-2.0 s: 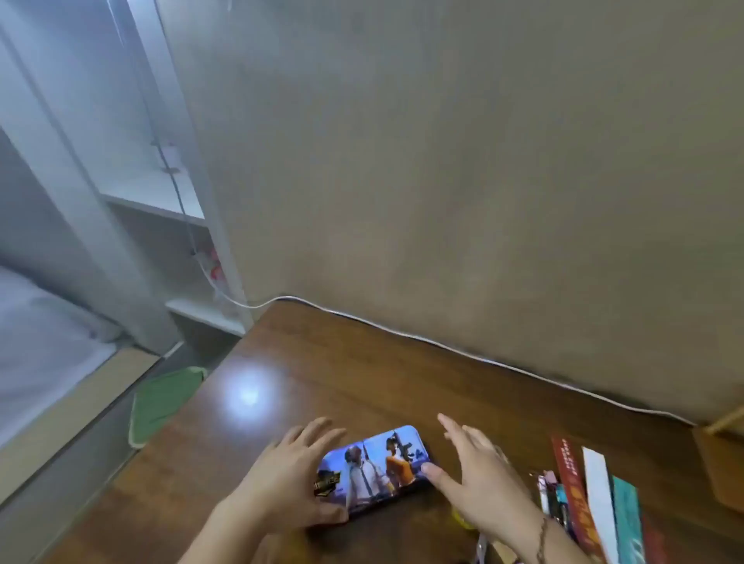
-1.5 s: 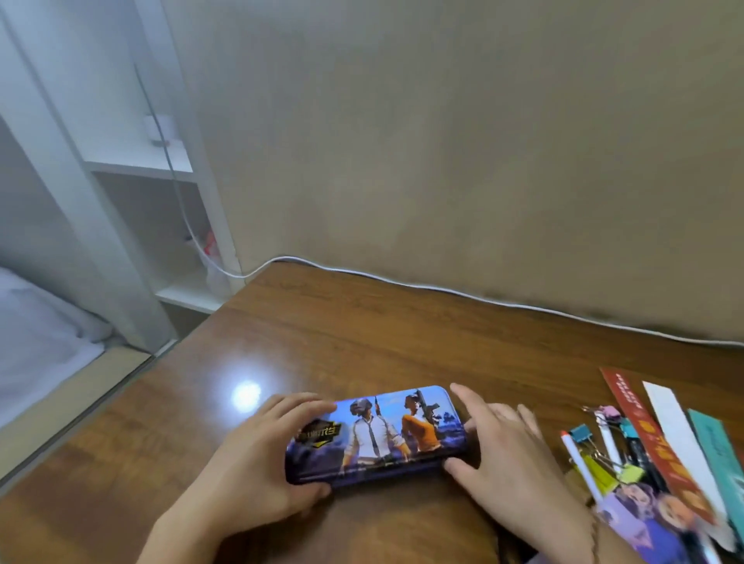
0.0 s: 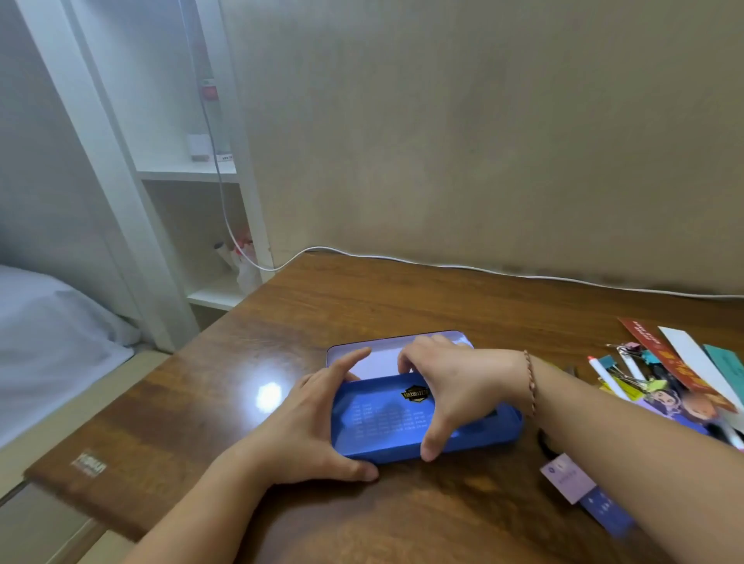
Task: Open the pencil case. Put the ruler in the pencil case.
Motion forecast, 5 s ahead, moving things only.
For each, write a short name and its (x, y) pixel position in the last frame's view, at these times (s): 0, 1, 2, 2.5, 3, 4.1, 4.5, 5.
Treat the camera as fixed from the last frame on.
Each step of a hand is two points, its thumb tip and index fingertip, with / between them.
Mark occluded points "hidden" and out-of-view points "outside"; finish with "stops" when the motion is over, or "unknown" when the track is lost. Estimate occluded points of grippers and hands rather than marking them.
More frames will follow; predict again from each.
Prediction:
blue tin pencil case: (395, 372) (415, 377) stops
blue pencil case tray: (421, 416) (420, 485) (407, 462) stops
lilac bookmark ruler: (604, 451) (604, 451) (602, 429) (586, 409) (519, 376) (531, 383) (540, 401) hidden
blue bookmark ruler: (639, 471) (639, 471) (639, 471) (639, 471) (632, 468) (650, 440) (576, 402) (567, 368)
left hand: (375, 476)/(372, 350) (368, 440)/(372, 422) (661, 456)/(613, 417) (613, 431)/(590, 429) (569, 374)/(590, 364) (582, 391)/(584, 356) (590, 377)/(665, 411) (585, 375)/(641, 404)
right hand: (419, 453)/(395, 373) (413, 539)/(396, 419) (712, 396)/(711, 378) (709, 406)/(728, 402) (607, 479)/(597, 444) (624, 515)/(642, 471) (592, 514)/(591, 461) (726, 388)/(735, 374)

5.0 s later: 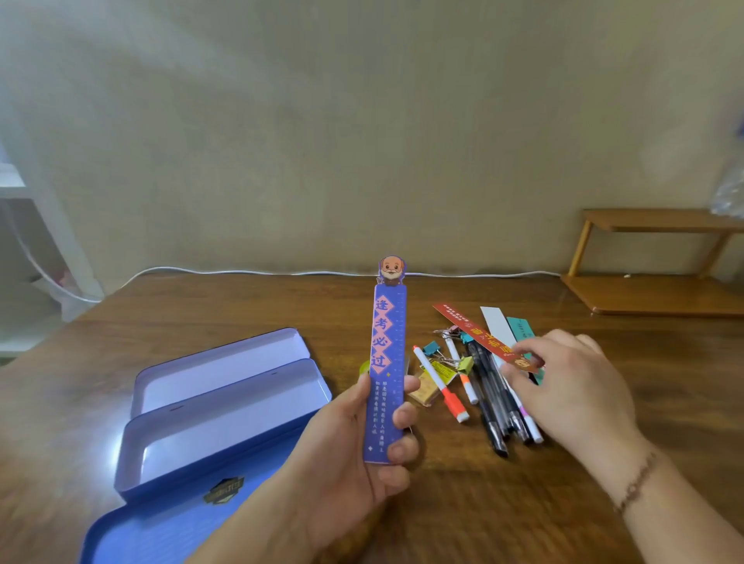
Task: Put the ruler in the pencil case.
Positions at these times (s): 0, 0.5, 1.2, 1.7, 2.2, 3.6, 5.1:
blue bookmark ruler: (387, 363) (390, 366) (402, 382) (454, 400) (459, 388) hidden hidden
red bookmark ruler: (486, 338) (484, 338) (551, 365) (462, 424) (459, 430) (449, 421) hidden
teal bookmark ruler: (525, 338) (525, 338) (525, 338) hidden hidden (511, 437) (466, 463)
left hand: (377, 371)/(427, 388) (380, 376)/(429, 398) (391, 382)/(445, 411) (442, 432)/(464, 459) (443, 424)/(468, 455) (432, 421)/(487, 465) (453, 440)/(467, 502)
right hand: (500, 356)/(509, 342) (513, 365)/(515, 344) (613, 295)/(623, 275) (511, 334)/(519, 311) (515, 350)/(499, 317) (555, 339)/(532, 311) (506, 333)/(504, 376)

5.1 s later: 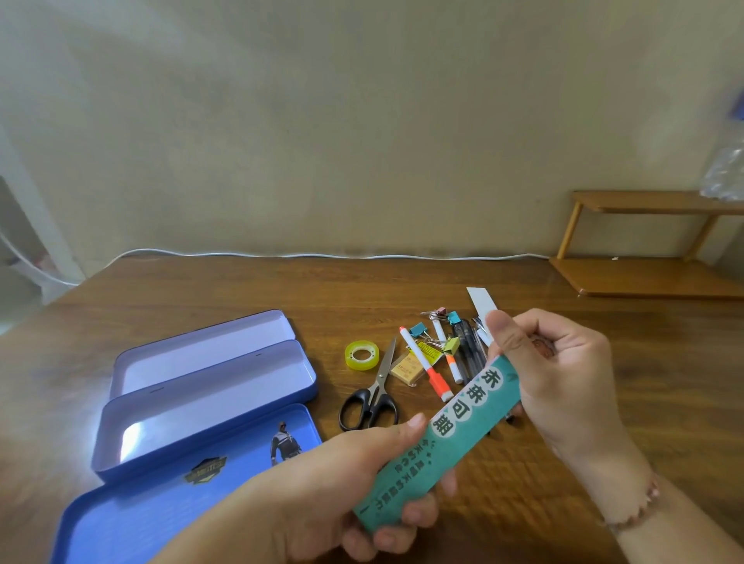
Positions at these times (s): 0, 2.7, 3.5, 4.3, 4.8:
dark red bookmark ruler: hidden (432, 394) (404, 381) (437, 397) hidden
orange bookmark ruler with white back: (485, 309) (485, 309) (529, 295) (454, 421) (454, 417)
left hand: (435, 417)/(448, 477) (413, 391)/(441, 449) (393, 378)/(430, 424) (263, 507)/(323, 555) unknown
right hand: (490, 310)/(488, 353) (539, 291)/(518, 294) (611, 287)/(596, 260) (502, 320)/(489, 322) (490, 344)/(493, 340)

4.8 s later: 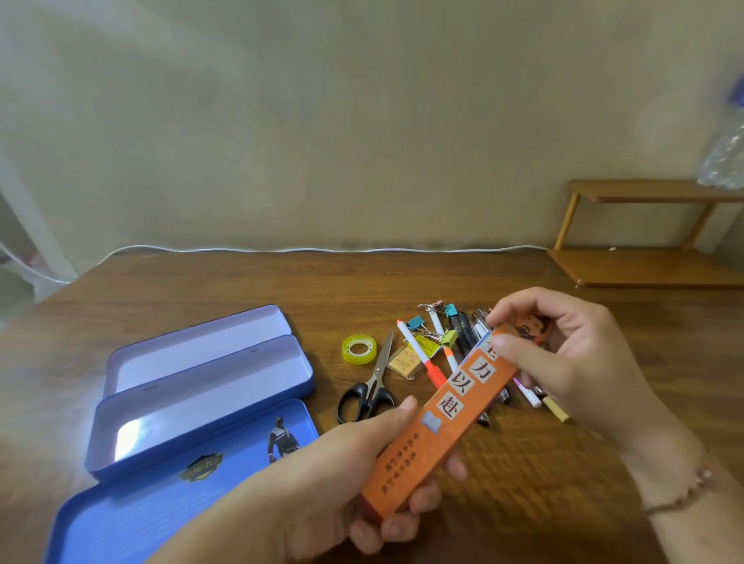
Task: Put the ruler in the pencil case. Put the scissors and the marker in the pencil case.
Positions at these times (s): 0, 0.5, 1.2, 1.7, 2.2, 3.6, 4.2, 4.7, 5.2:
orange bookmark ruler with white back: (453, 409) (474, 353) (424, 361) (402, 375) (178, 368) (50, 431) stops
black-handled scissors: (373, 386) (373, 386) (373, 386) (373, 386) (373, 386) (373, 386) (373, 386) (366, 401) (237, 352)
right hand: (489, 335)/(492, 331) (519, 286)/(532, 296) (449, 391)/(457, 333) (426, 400)/(423, 360) (268, 373)/(259, 343) (253, 344)/(254, 328) (350, 331)/(322, 320) (380, 388)/(360, 386) (260, 347)/(256, 349)

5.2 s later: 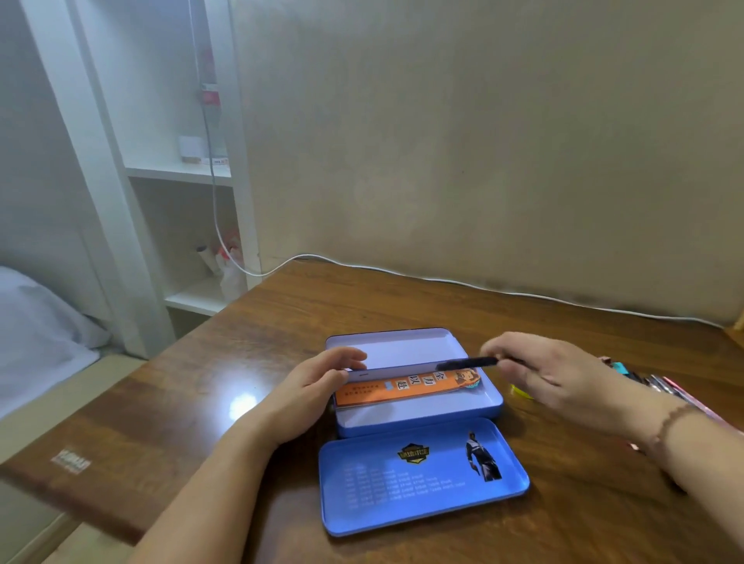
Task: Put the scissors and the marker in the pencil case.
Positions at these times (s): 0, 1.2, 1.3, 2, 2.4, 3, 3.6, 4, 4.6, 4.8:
blue tin pencil case: (410, 381) (416, 382) (422, 386) (421, 385) (410, 385) (424, 386) (422, 387) (434, 388) (446, 397) (447, 397)
black-handled scissors: (488, 362) (401, 419) stops
white marker with red cap: hidden hidden (601, 401) (518, 346) (393, 375) (405, 394) stops
left hand: (345, 370)/(372, 357) (339, 385)/(373, 377) (341, 383)/(376, 375) (342, 373)/(366, 367) (344, 375)/(365, 362) (357, 377)/(374, 374) (362, 379)/(377, 380) (398, 428)/(400, 393) (409, 449)/(412, 420) (413, 453)/(421, 419)
right hand: (493, 362)/(475, 363) (554, 383)/(567, 385) (604, 414)/(625, 413) (501, 348)/(484, 328) (397, 371)/(387, 369) (466, 380)/(460, 368) (471, 400)/(474, 395) (619, 406)/(616, 395) (718, 438)/(729, 450) (699, 448)/(725, 460)

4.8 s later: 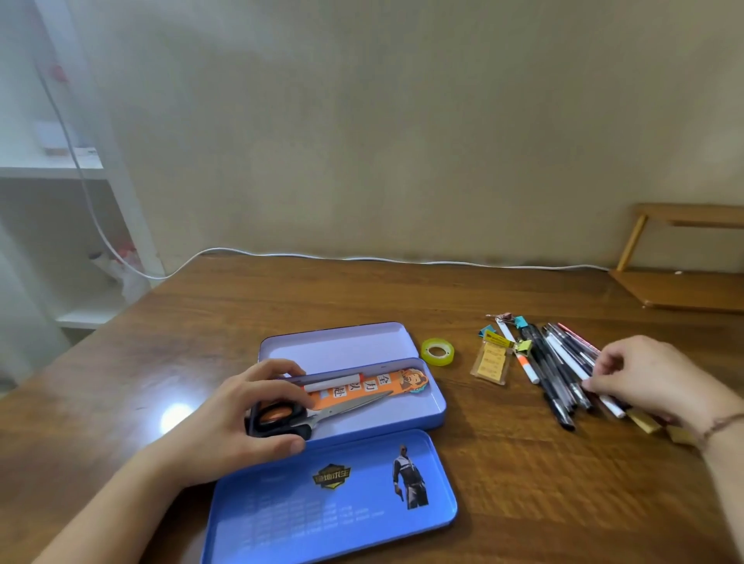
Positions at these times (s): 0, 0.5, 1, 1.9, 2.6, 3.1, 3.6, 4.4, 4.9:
white marker with pink band: (591, 383) (582, 383) (425, 331) (340, 387) stops
white marker with orange band: (518, 354) (518, 354) hidden hidden (514, 354) (557, 339) (369, 383) (359, 390) (359, 391)
left hand: (306, 448)/(319, 410) (308, 444)/(320, 401) (292, 397)/(305, 371) (298, 400)/(308, 403) (295, 405)/(310, 407) (297, 409)/(309, 408) (291, 411)/(295, 382) (294, 404)/(310, 399) (293, 404)/(307, 396)
right hand: (581, 383)/(601, 391) (571, 381)/(593, 394) (452, 344)/(453, 345) (428, 309)/(439, 321) (500, 367)/(530, 372) (583, 335)/(589, 326) (392, 368)/(406, 370) (400, 371)/(403, 362) (395, 373)/(395, 371)

